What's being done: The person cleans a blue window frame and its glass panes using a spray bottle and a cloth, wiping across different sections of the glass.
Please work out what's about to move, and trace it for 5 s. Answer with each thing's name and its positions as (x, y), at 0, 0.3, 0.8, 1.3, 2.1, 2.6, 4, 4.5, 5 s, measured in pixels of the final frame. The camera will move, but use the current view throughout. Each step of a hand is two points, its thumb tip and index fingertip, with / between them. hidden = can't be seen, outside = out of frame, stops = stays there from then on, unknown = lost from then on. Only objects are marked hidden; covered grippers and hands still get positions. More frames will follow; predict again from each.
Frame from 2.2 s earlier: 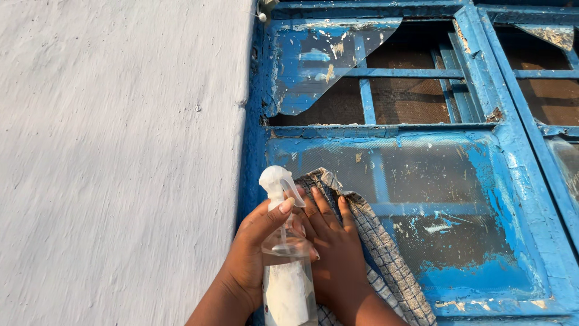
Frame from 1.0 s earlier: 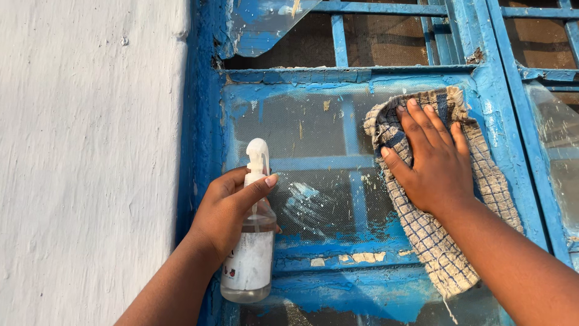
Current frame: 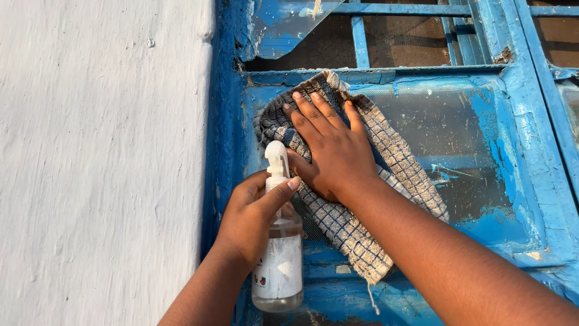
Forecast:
beige and blue checked cloth: (353, 174) (398, 164) (508, 175) (425, 192) (333, 155) (377, 166) (447, 217) (365, 198) (368, 169)
left hand: (294, 181)/(291, 185) (295, 182)/(294, 190) (298, 177)/(291, 193) (299, 177)/(293, 193) (292, 176)/(288, 175) (293, 181)/(292, 184) (294, 179)/(290, 186) (286, 181)/(271, 171) (293, 182)/(290, 189)
right hand: (288, 153)/(291, 108) (335, 140)/(341, 97) (452, 129)/(474, 94) (365, 150)/(386, 113) (270, 134)/(267, 96) (315, 144)/(317, 100) (388, 177)/(411, 136) (295, 182)/(285, 137) (302, 149)/(302, 103)

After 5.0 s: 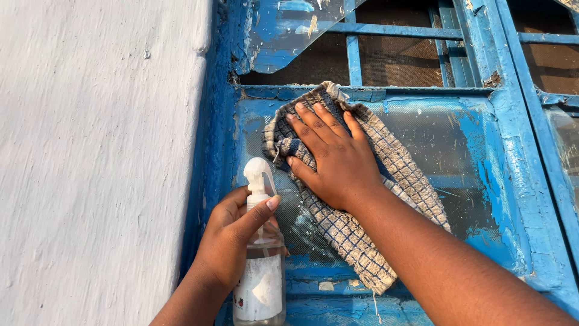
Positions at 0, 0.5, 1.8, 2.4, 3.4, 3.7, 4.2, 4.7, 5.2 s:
clear spray bottle with white trigger: (259, 247) (262, 246) (279, 210) (259, 265) (349, 256) (285, 216) (253, 218) (249, 215) (245, 221)
beige and blue checked cloth: (355, 184) (435, 212) (462, 228) (461, 231) (465, 237) (467, 235) (460, 243) (342, 244) (323, 197)
left hand: (277, 194)/(276, 201) (281, 195)/(276, 203) (301, 164)/(288, 172) (277, 221)/(268, 230) (377, 213)/(362, 228) (301, 167)/(296, 167) (264, 164)/(265, 170) (238, 163)/(254, 158) (236, 162)/(253, 160)
right hand: (291, 161)/(293, 117) (376, 167)/(394, 130) (403, 200)/(420, 159) (401, 201)/(418, 164) (403, 207)/(425, 163) (405, 206)/(425, 166) (401, 204)/(416, 164) (274, 224)/(280, 181) (253, 171)/(254, 127)

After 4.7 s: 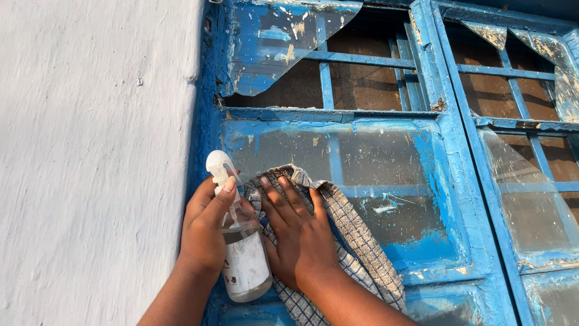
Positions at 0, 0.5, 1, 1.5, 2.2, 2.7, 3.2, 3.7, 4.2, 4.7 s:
clear spray bottle with white trigger: (239, 228) (237, 234) (238, 235) (238, 237) (239, 239) stops
beige and blue checked cloth: (321, 249) (303, 209) (300, 196) (391, 198) (398, 207) (296, 190) (289, 179) (335, 190) (398, 188) (434, 213)
left hand: (229, 182)/(241, 176) (229, 182)/(241, 179) (231, 188)/(240, 188) (236, 186)/(242, 191) (239, 193)/(246, 196) (242, 194)/(246, 188) (239, 194)/(240, 190) (237, 194)/(240, 194) (236, 192)/(239, 196) (239, 197)/(242, 196)
right hand: (260, 235)/(264, 195) (239, 187)/(239, 147) (247, 172)/(251, 132) (344, 169)/(350, 135) (357, 159)/(377, 137) (243, 174)/(237, 134) (225, 172)/(223, 129) (281, 170)/(284, 132) (351, 160)/(357, 126) (393, 161)/(416, 141)

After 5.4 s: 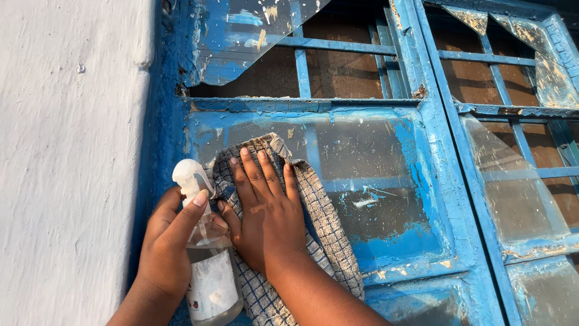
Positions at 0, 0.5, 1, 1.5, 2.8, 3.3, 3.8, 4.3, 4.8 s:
clear spray bottle with white trigger: (206, 246) (203, 252) (204, 252) (196, 200) (197, 208) (196, 211) (200, 224) (202, 225) (204, 228)
beige and blue checked cloth: (285, 231) (370, 242) (440, 241) (338, 237) (313, 185) (412, 191) (435, 237) (421, 217) (380, 193)
left hand: (200, 194)/(214, 191) (202, 194)/(208, 201) (207, 193)/(212, 201) (195, 137)/(211, 152) (202, 147)/(212, 159) (205, 148)/(211, 161) (203, 169)/(205, 174) (204, 173)/(208, 174) (212, 175)/(216, 177)
right hand: (222, 205)/(237, 157) (315, 218)/(320, 173) (388, 200)/(403, 164) (278, 225)/(295, 175) (254, 163)/(254, 115) (364, 155)/(375, 118) (389, 194)/(407, 159) (375, 164)/(400, 136) (335, 143)/(363, 117)

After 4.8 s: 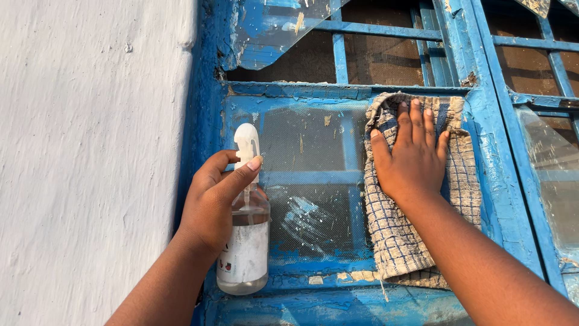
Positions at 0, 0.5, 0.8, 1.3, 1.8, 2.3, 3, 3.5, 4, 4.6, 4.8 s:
clear spray bottle with white trigger: (244, 213) (241, 213) (243, 219) (240, 214) (240, 217) (239, 219) outside outside outside outside outside
beige and blue checked cloth: (422, 188) (319, 212) (325, 216) (395, 210) (485, 249) (470, 286) outside outside outside outside outside
left hand: (256, 160)/(255, 163) (249, 162)/(251, 159) (257, 171)/(254, 169) (252, 165)/(241, 161) (250, 168)/(244, 167) (250, 171)/(247, 173) (297, 307)/(291, 288) outside outside outside outside
right hand: (376, 134)/(407, 107) (250, 183)/(268, 128) (256, 179)/(273, 138) (339, 176)/(350, 133) (436, 197)/(456, 162) (419, 240)/(433, 201) (370, 317)/(374, 261) outside/(359, 304) outside/(357, 307) outside/(358, 313) outside/(359, 315)

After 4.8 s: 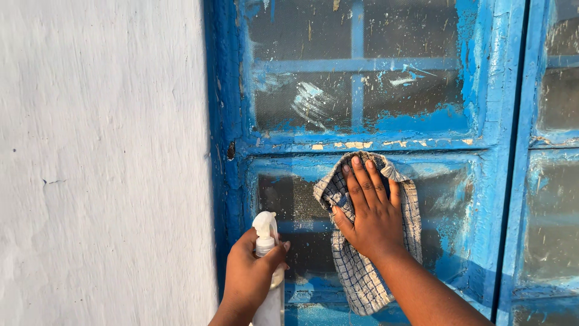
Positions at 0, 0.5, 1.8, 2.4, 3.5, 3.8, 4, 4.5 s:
clear spray bottle with white trigger: (267, 276) (268, 258) (251, 215) (255, 216) (257, 227) (257, 226) stops
beige and blue checked cloth: (371, 230) (373, 231) (294, 234) (368, 223) (376, 216) (334, 214) (318, 226) (315, 225)
left hand: (289, 244)/(281, 238) (285, 223)/(277, 223) (271, 183)/(262, 169) (264, 181)/(262, 178) (260, 191)/(267, 187) (258, 193)/(266, 190) (258, 190)/(268, 193) (257, 183)/(268, 187)
right hand: (335, 210)/(349, 169) (337, 214)/(350, 173) (263, 219)/(270, 179) (328, 207)/(332, 166) (345, 195)/(375, 163) (297, 201)/(320, 162) (275, 212)/(290, 167) (277, 213)/(288, 169)

